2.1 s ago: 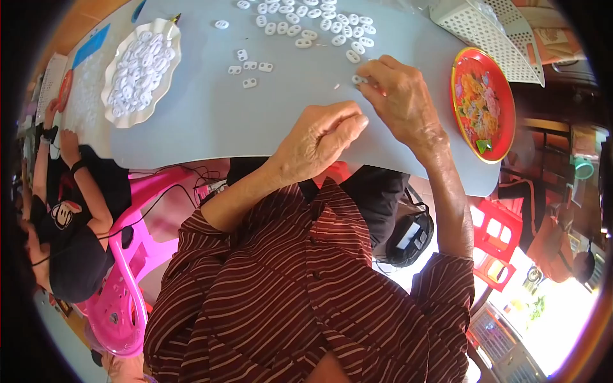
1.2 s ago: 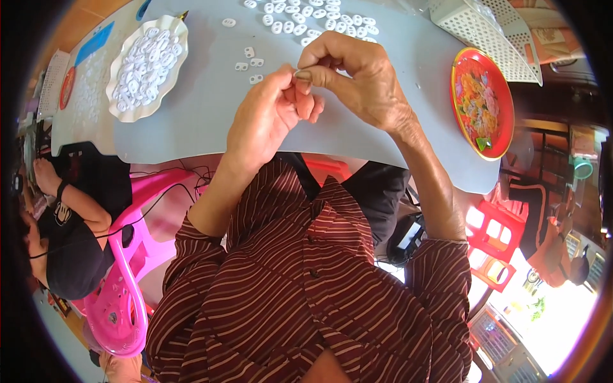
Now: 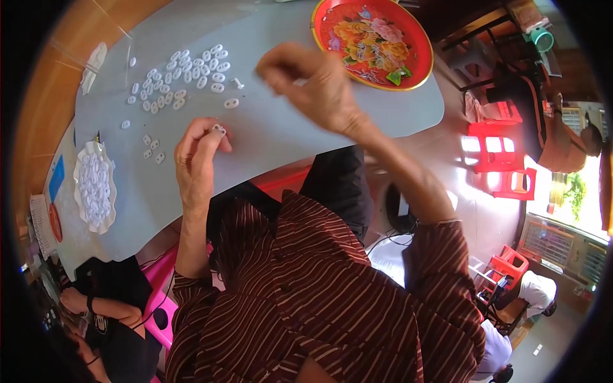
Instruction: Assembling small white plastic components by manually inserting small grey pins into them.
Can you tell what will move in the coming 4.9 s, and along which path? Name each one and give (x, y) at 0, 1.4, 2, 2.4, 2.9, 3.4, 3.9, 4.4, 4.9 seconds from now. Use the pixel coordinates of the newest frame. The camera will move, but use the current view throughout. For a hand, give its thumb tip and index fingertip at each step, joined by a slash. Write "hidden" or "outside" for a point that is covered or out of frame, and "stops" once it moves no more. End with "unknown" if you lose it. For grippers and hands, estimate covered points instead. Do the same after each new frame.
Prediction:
small white two-hole plate: (219, 130) (222, 127) (227, 126) (227, 125) (229, 129) (229, 128) (225, 126) (236, 115) (255, 102)
left hand: (216, 131)/(223, 132) (225, 126)/(232, 127) (230, 126)/(235, 128) (233, 124)/(236, 126) (237, 128)/(241, 131) (235, 127)/(238, 126) (229, 126)/(236, 123) (213, 126)/(221, 123) (233, 102)/(234, 88)
right hand: (270, 74)/(265, 70) (250, 114)/(242, 104) (239, 111)/(233, 101) (240, 112)/(235, 104) (235, 120)/(242, 121) (233, 117)/(238, 119) (231, 116)/(238, 116) (247, 114)/(245, 110) (260, 104)/(261, 99)

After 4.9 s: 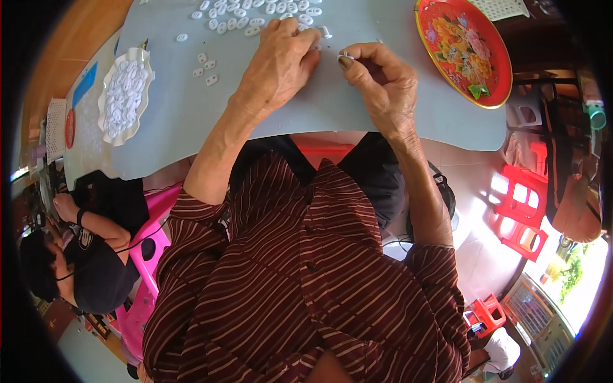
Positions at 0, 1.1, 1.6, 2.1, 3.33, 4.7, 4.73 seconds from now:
left hand: (310, 51)/(316, 38) (326, 42)/(329, 40) (334, 44)/(333, 43) (339, 47)/(332, 58) (334, 52)/(330, 60) (334, 50)/(330, 67) (333, 51)/(329, 68)
right hand: (346, 62)/(346, 57) (342, 66)/(349, 50) (344, 66)/(346, 48) (345, 63)/(350, 46) (333, 72)/(339, 51) (338, 63)/(339, 53) (339, 62)/(341, 52)

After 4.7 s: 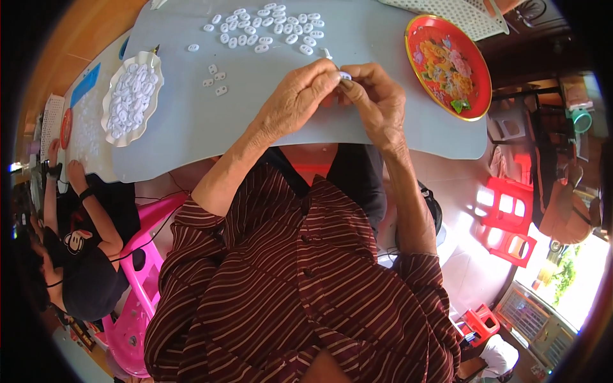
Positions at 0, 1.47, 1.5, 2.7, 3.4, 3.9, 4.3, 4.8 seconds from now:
small white two-hole plate: (221, 91) (229, 94) (230, 94) (294, 76) (291, 91) (295, 86) (296, 80) (298, 79)
left hand: (336, 72)/(330, 87) (258, 131)/(264, 137) (256, 128)/(263, 135) (292, 81)/(294, 87) (283, 93)/(288, 97) (290, 91)/(293, 93) (296, 83)/(301, 89) (301, 82)/(305, 88)
right hand: (339, 82)/(340, 73) (239, 89)/(236, 85) (243, 88)/(239, 84) (308, 76)/(302, 66) (442, 51)/(441, 46) (395, 48)/(389, 42) (309, 73)/(308, 72) (311, 71)/(311, 64)

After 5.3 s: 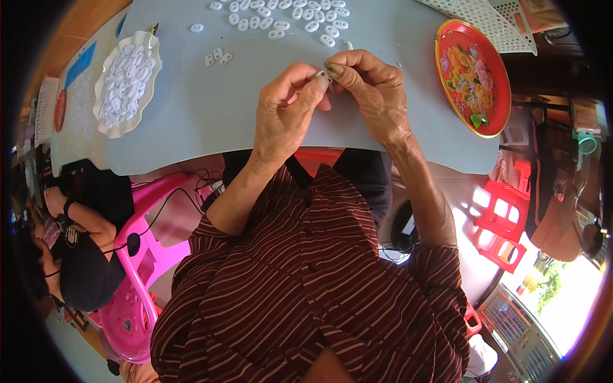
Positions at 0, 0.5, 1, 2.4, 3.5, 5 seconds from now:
small white two-hole plate: (324, 77) (322, 76) (323, 73) (344, 67) (350, 67) (340, 80)
white oval plastic cap: (328, 40) (328, 40) (328, 40) (328, 40) (344, 56) (341, 76)
left hand: (326, 80)/(326, 83) (326, 80)/(326, 82) (323, 78)/(325, 81) (332, 59)/(341, 67) (332, 52)/(340, 47) (332, 67)/(317, 77)
right hand: (335, 68)/(331, 66) (330, 62)/(329, 73) (327, 70)/(325, 76) (358, 67)/(351, 66) (348, 71)/(353, 52) (331, 84)/(346, 74)

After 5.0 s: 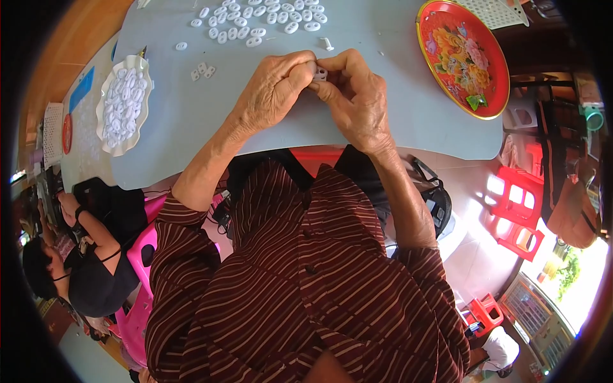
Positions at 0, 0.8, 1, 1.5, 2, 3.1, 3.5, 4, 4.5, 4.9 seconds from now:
small white two-hole plate: (209, 71) (209, 71) (209, 71) (209, 71) (222, 75) (350, 43) (306, 53) (321, 56) (321, 64) (322, 64)
left hand: (309, 65)/(298, 77) (330, 76)/(321, 99) (325, 94)/(320, 118) (256, 103)/(271, 129) (220, 100)/(240, 118) (306, 80)/(313, 85) (302, 51)/(320, 53) (313, 60)/(331, 62) (320, 65)/(329, 69) (318, 66)/(327, 73)
right hand: (311, 83)/(325, 70) outside outside (234, 63)/(222, 56) (237, 73)/(233, 69) (355, 40)/(352, 38) (324, 52)/(322, 52) (335, 55)/(332, 53) (349, 49)/(347, 48) (472, 43)/(468, 39)

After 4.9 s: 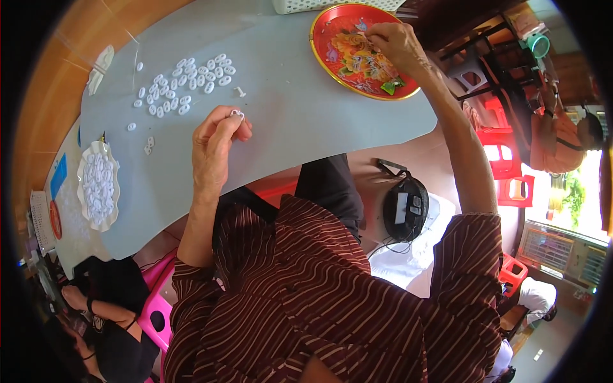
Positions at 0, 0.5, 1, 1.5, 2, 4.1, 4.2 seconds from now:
right hand: (373, 34)/(369, 32) (367, 40)/(370, 38) (371, 36)/(368, 32) (372, 36)/(375, 36) (354, 46)/(354, 38) (370, 55)/(368, 49) (369, 56)/(368, 49)

